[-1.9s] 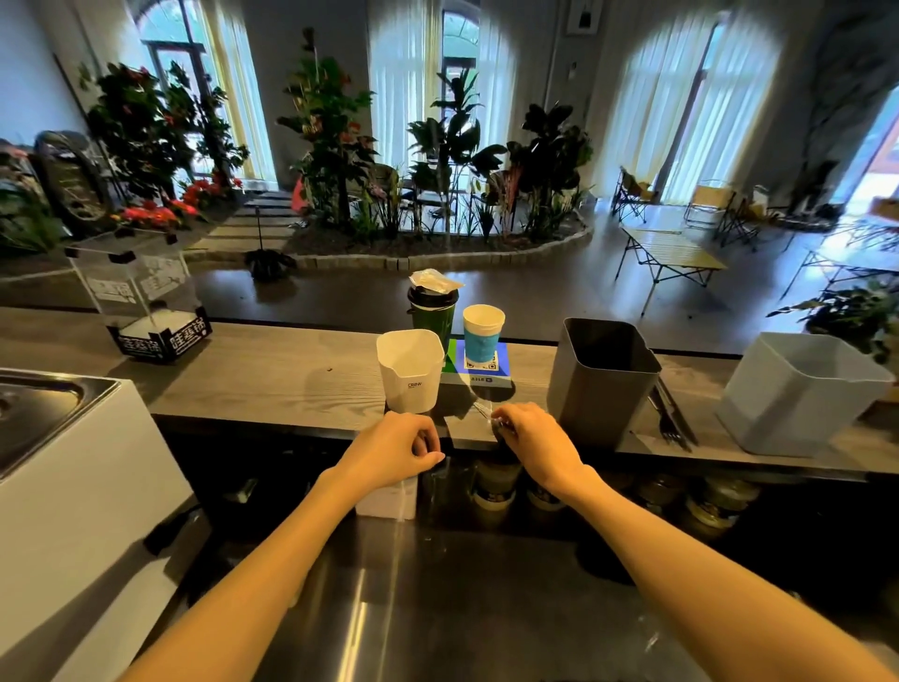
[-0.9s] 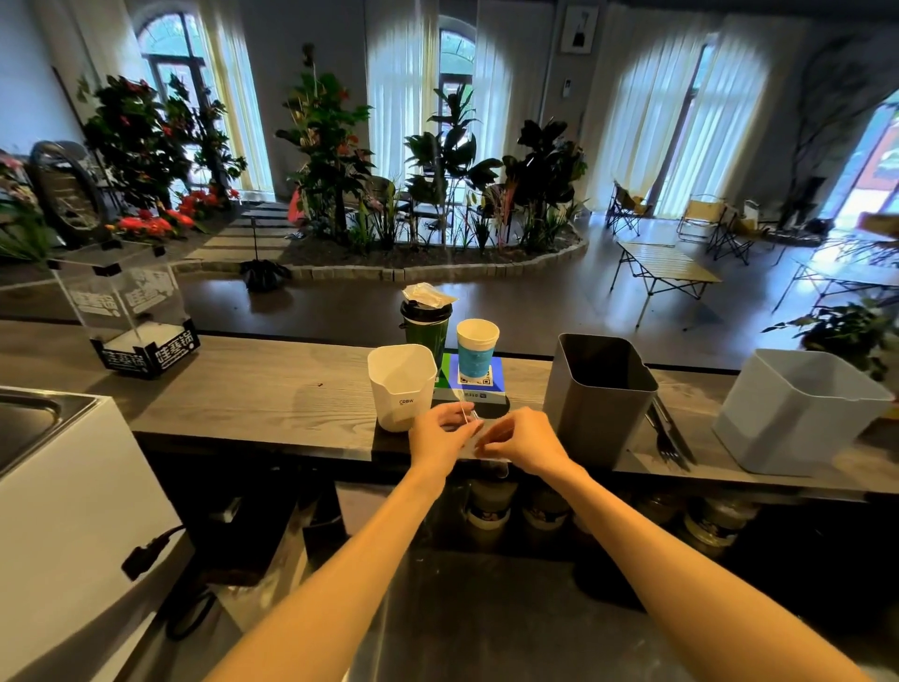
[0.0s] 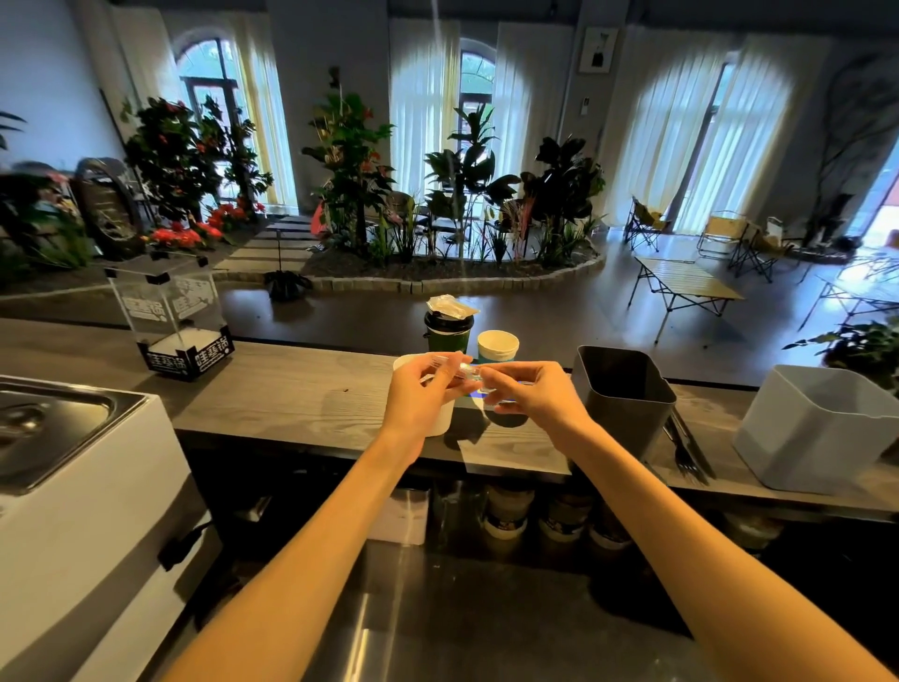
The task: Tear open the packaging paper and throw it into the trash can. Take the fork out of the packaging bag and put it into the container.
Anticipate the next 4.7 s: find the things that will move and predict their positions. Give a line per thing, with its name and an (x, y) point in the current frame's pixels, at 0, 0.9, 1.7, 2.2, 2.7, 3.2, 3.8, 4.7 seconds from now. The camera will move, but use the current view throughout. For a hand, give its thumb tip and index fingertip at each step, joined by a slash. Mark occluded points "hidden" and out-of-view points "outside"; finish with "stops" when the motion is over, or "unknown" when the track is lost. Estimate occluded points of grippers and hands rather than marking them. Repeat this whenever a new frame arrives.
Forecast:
small clear plastic utensil: (468, 371) (419, 387) hidden hidden hidden hidden hidden hidden
single black plastic fork: (678, 446) (678, 446) (678, 446) (679, 428) (698, 471) (836, 498) (822, 448) (595, 354)
black plastic knife: (692, 443) (692, 443) (692, 443) (694, 428) (702, 450) (866, 491) (857, 463) (688, 355)
left hand: (459, 358)/(467, 357) (403, 387)/(417, 378) (687, 498)/(686, 492) (681, 481)/(680, 476) (701, 493)/(707, 466) (792, 499)/(807, 514) (827, 474)/(853, 506) (601, 354)/(622, 378)
right hand: (483, 373)/(479, 369) (427, 397)/(425, 381) (718, 487)/(726, 479) (684, 452)/(710, 445) (717, 490)/(738, 490) (894, 450)/(865, 481) (892, 441)/(867, 418) (722, 333)/(719, 317)

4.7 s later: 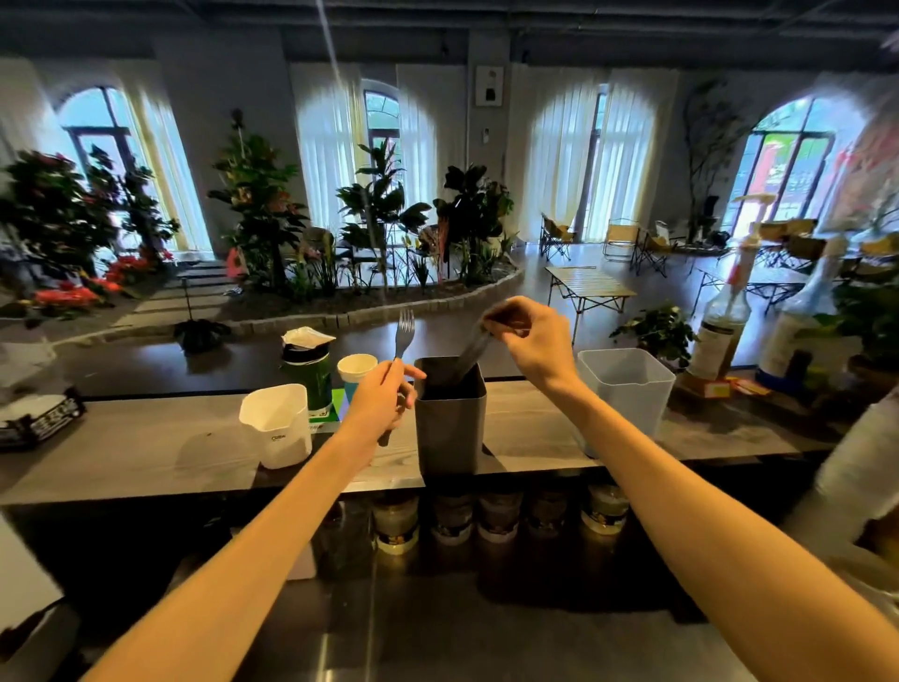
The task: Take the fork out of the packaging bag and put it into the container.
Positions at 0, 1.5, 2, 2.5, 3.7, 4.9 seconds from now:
left hand: (399, 364)/(421, 382) (578, 512)/(587, 518) outside outside outside outside
right hand: (493, 332)/(487, 319) (639, 502)/(634, 505) outside outside outside outside

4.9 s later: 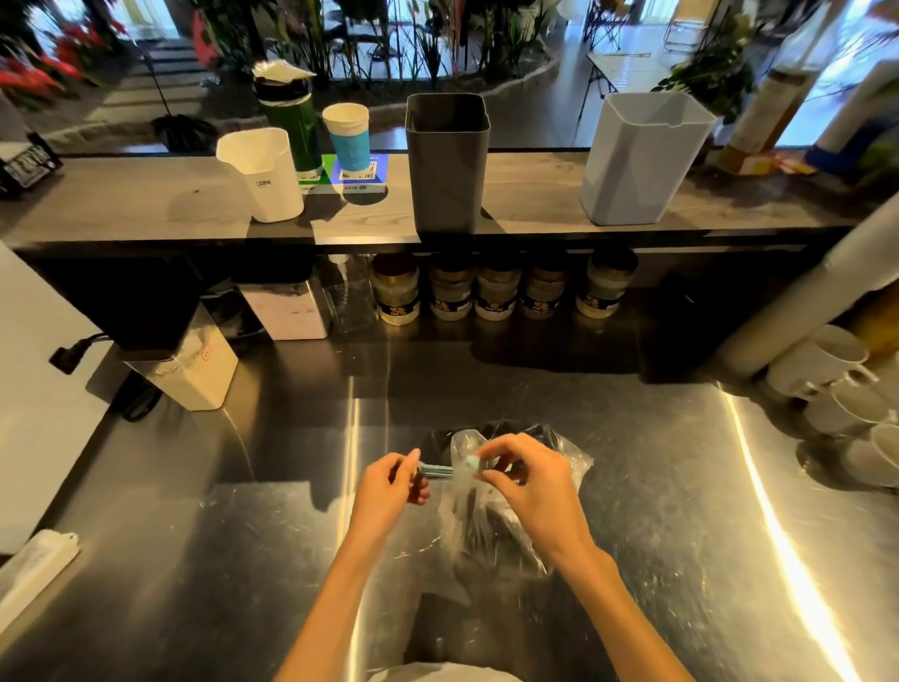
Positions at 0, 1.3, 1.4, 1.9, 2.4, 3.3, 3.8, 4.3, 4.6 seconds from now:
light teal bag clip: (447, 468) (514, 406) (523, 409) (609, 480) (662, 480) stops
clear plastic bag of black forks: (499, 506) (509, 513) (509, 513) (509, 513) (509, 513) (514, 506) (519, 502) (540, 467) (547, 469)
left hand: (415, 456)/(420, 478) (490, 381)/(496, 375) (496, 381)/(503, 376) (585, 465)/(580, 448) (582, 469)/(574, 445) (468, 452)/(466, 446) (491, 493)/(511, 432) (525, 506)/(529, 406) (536, 448)/(542, 428)
right hand: (481, 474)/(482, 464) (514, 422)/(517, 402) (522, 423)/(524, 405) (599, 499)/(607, 497) (609, 490)/(611, 485) (575, 470)/(575, 457) (532, 516)/(560, 447) (559, 489)/(579, 431) (542, 483)/(548, 437)

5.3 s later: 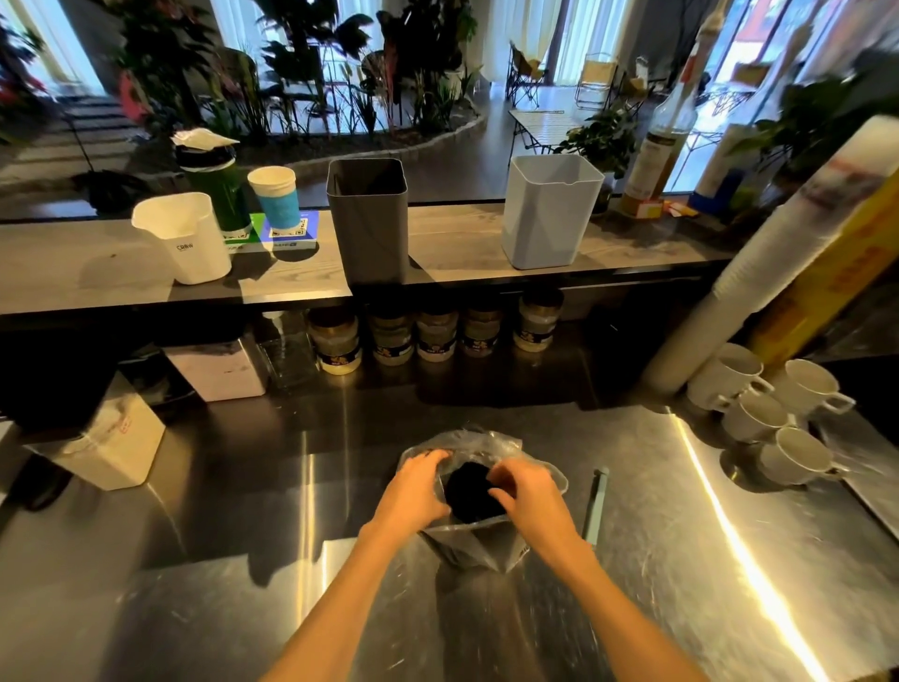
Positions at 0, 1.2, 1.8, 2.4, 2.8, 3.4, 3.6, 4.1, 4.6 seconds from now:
clear plastic bag of black forks: (478, 502) (478, 526) (490, 533) stops
bunch of black plastic forks: hidden (489, 515) (515, 450) (450, 431) (449, 426) (441, 418) (449, 395) (500, 325) (547, 188)
left hand: (451, 507)/(450, 451) (456, 467)/(460, 455) (415, 421)/(439, 438) (443, 426)/(464, 416) (444, 421)/(452, 410) (447, 388)/(463, 411) (472, 383)/(469, 410) (522, 344)/(516, 338) (564, 204)/(569, 210)
right hand: (493, 496)/(494, 475) (508, 529)/(507, 532) (553, 464)/(530, 475) (479, 468)/(457, 479) (470, 474)/(459, 485) (462, 482)/(458, 493) (506, 364)/(503, 336) (497, 294)/(492, 297) (561, 171)/(560, 158)

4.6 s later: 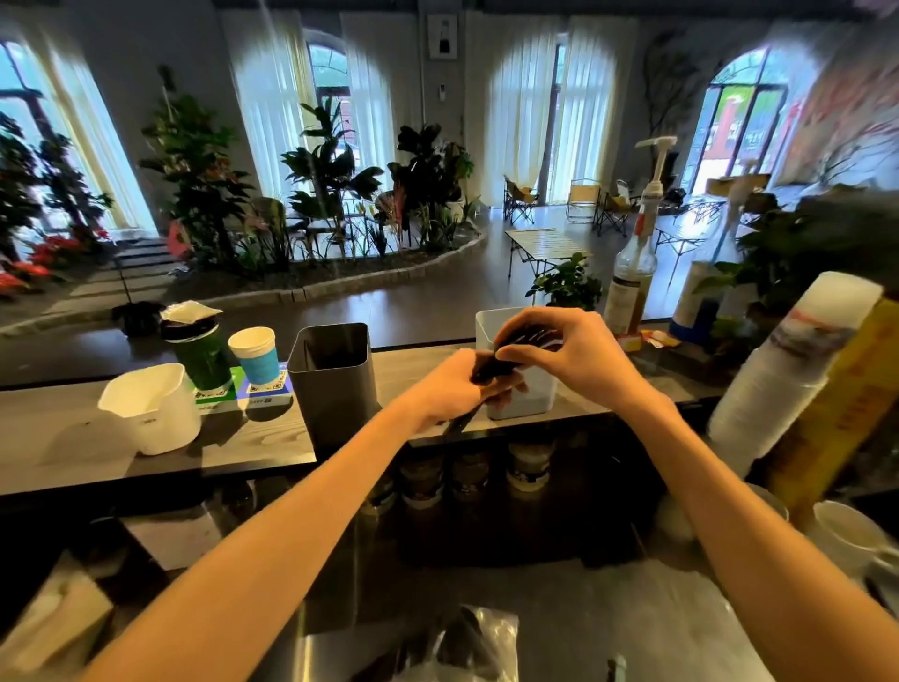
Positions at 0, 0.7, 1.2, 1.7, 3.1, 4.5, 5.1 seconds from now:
clear plastic bag of black forks: (457, 664) (457, 664) (457, 664) outside outside outside outside
bunch of black plastic forks: (494, 366) (520, 322) (505, 339) stops
left hand: (515, 379)/(523, 383) (480, 332)/(508, 321) (479, 351)/(491, 336) outside outside outside outside
right hand: (502, 356)/(501, 342) (519, 310)/(521, 294) (519, 350)/(528, 326) outside outside outside outside

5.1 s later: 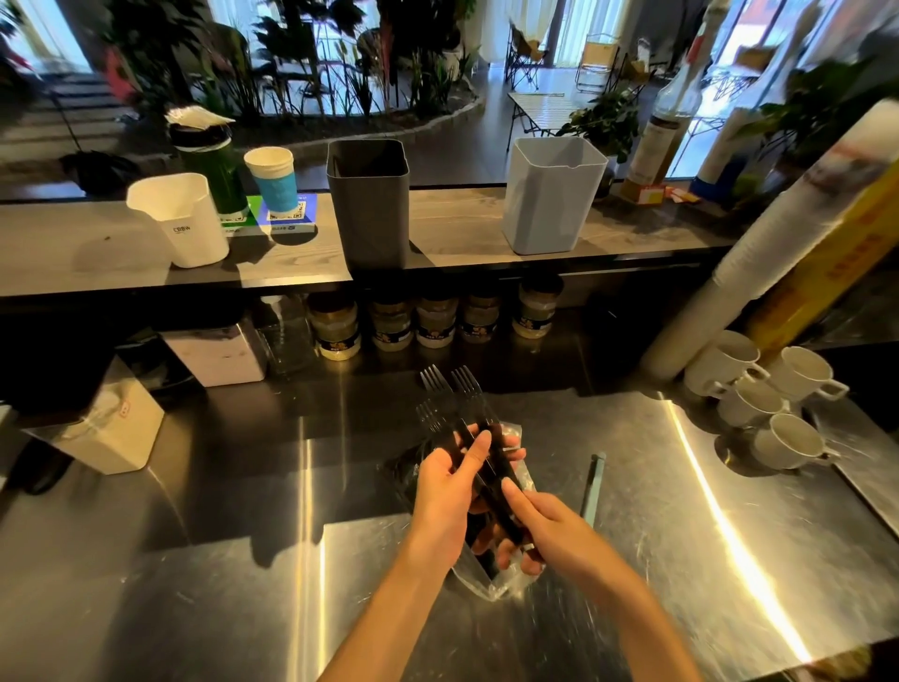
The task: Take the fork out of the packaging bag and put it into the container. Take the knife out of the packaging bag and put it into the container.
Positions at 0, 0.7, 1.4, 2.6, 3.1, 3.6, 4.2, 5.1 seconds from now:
clear plastic bag of black forks: (486, 546) (486, 546) (486, 546) (486, 546) (486, 546) (507, 511) (497, 523) (504, 538)
bunch of black plastic forks: (478, 450) (453, 421) (493, 353) (562, 147) (569, 154) (576, 162) stops
bunch of black plastic forks: hidden hidden hidden hidden hidden hidden (482, 524) (521, 512)
left hand: (485, 437)/(502, 432) (491, 417)/(481, 433) (514, 387)/(521, 372) (554, 136)/(565, 134) (546, 176)/(549, 164) (485, 509)/(487, 525) (447, 523)/(458, 514) (442, 464)/(457, 468)
right hand: (501, 482)/(479, 515) (520, 376)/(504, 360) (486, 335)/(483, 319) (579, 108)/(583, 99) (581, 174)/(581, 172) (506, 531)/(495, 527) (472, 534)/(498, 509) (562, 505)/(564, 531)

